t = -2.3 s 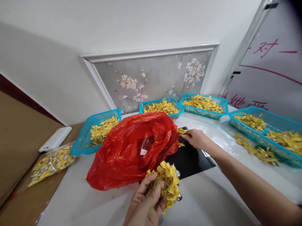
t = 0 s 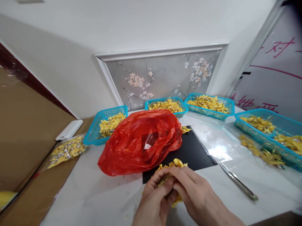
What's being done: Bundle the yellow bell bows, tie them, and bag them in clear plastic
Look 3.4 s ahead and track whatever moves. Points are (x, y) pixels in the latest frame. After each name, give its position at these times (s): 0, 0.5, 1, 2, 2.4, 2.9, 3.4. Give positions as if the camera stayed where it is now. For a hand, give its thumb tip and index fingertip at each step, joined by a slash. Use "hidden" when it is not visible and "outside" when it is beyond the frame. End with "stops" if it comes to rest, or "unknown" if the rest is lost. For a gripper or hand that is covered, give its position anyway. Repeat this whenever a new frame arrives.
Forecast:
bundle of yellow bell bows: (173, 176) (170, 173) (168, 175) (170, 196) (173, 185) (171, 179) (184, 189)
yellow bell bow: (185, 130) (183, 126) (194, 127) hidden hidden hidden hidden
yellow bell bow: hidden hidden (182, 131) (182, 131) (182, 131) (196, 136) (215, 210)
left hand: (174, 175)/(172, 169) (167, 172)/(159, 163) (166, 175)/(160, 168) (171, 188)/(167, 180) (171, 185)/(164, 177) (170, 178)/(162, 174) (184, 186)/(178, 180)
right hand: (177, 182)/(164, 172) (187, 132)/(181, 133) (190, 124)/(192, 128) (183, 182)/(176, 188) (176, 145)/(175, 147) (190, 129)/(192, 133) (199, 184)/(203, 198)

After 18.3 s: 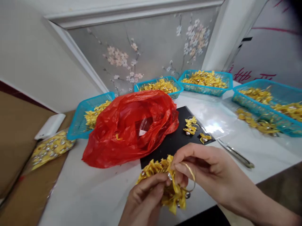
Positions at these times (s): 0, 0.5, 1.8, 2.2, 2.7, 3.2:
bundle of yellow bell bows: hidden (159, 194) (162, 182) (159, 168) (164, 173) (150, 197)
yellow bell bow: (172, 175) (165, 189) (182, 158) hidden hidden hidden
right hand: (177, 166)/(175, 171) (178, 178)/(171, 187) (182, 151)/(188, 161) (175, 178)/(156, 160) (180, 186)/(159, 173) (186, 225)/(178, 214)

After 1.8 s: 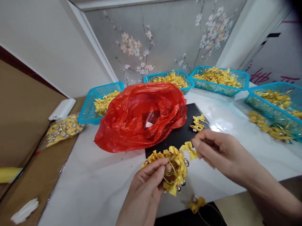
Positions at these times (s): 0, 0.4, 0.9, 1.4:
bundle of yellow bell bows: (168, 168) (165, 156) (170, 161) (157, 180)
left hand: (164, 165)/(166, 161) (166, 154)/(166, 146) (168, 158)/(166, 150) (150, 176)/(144, 167)
right hand: (190, 143)/(195, 153) (180, 167)/(162, 149) (185, 174)/(165, 160) (181, 212)/(174, 202)

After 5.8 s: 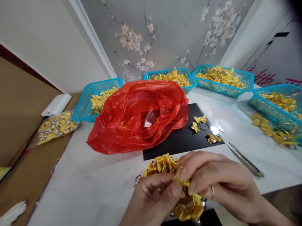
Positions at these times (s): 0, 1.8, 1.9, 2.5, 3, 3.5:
yellow bell bow: (183, 182) (188, 183) (186, 182) (185, 184) (183, 181) (180, 163)
right hand: (202, 195)/(188, 198) (201, 186)/(192, 172) (202, 195)/(193, 179) (201, 206)/(189, 185) (198, 191)/(188, 183) (184, 152)/(176, 163)

